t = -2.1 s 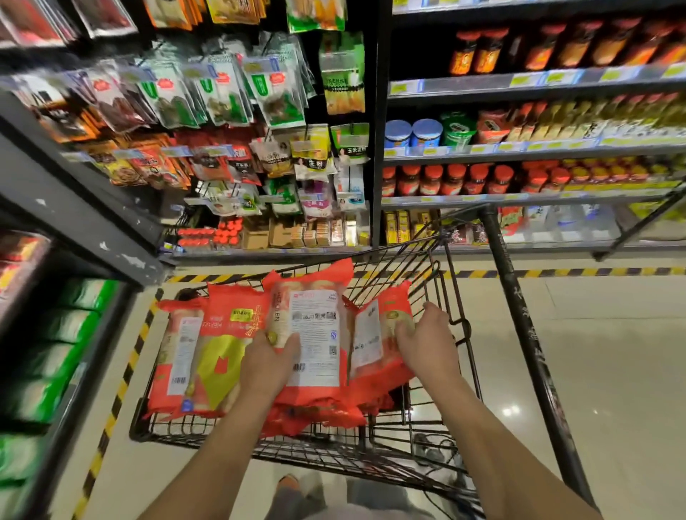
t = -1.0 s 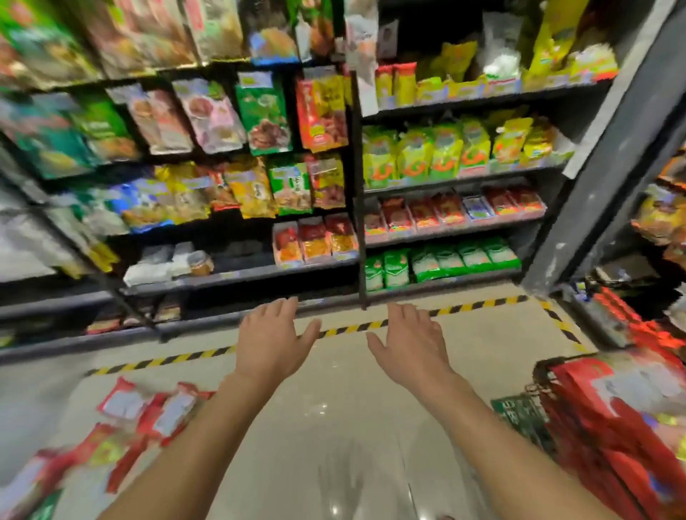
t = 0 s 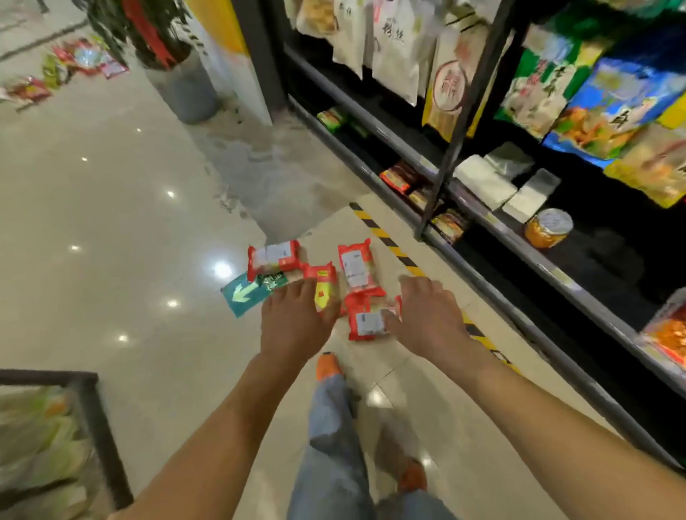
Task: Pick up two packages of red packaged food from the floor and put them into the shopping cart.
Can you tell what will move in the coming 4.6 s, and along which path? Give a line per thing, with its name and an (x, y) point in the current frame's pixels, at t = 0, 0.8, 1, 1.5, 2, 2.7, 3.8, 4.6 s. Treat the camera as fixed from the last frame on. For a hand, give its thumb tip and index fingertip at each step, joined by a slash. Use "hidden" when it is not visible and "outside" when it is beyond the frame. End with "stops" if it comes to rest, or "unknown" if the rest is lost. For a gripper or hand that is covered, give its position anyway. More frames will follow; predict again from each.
red food package with gold circle: (320, 287) (320, 287) (320, 287) (320, 291) (321, 297) (386, 187) hidden hidden
red food package with white label: (374, 319) (374, 319) (374, 319) (377, 328) (365, 312) (487, 236) hidden hidden
left hand: (340, 293)/(314, 278) (340, 297)/(330, 288) (331, 299)/(322, 292) (324, 291)/(311, 294) (325, 296)/(308, 296) (399, 186)/(357, 170) unknown
right hand: (383, 306)/(403, 277) (361, 311)/(368, 295) (363, 318)/(371, 302) (361, 321)/(372, 309) (363, 295)/(377, 297) (517, 196)/(528, 217) unknown

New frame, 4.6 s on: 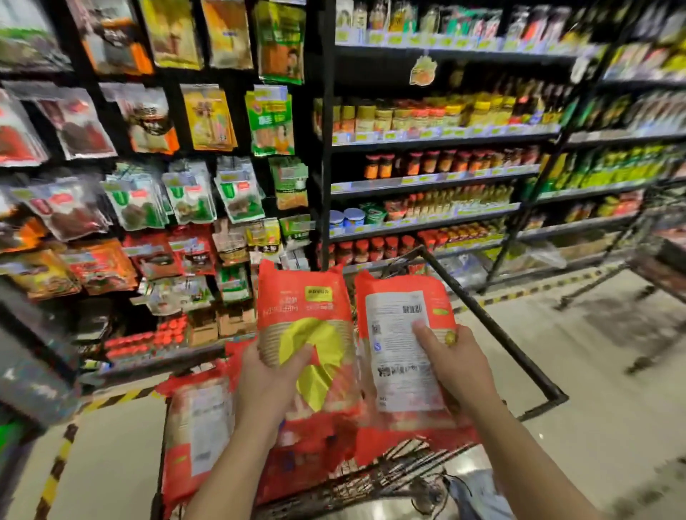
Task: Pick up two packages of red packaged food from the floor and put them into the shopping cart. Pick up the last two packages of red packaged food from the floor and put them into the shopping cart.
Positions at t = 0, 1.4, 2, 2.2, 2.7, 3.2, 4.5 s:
red food package with white label: (407, 359) (396, 366) stops
left hand: (315, 346)/(280, 340) (289, 347)/(242, 356) unknown
right hand: (418, 323)/(435, 335) (330, 314)/(344, 297) unknown

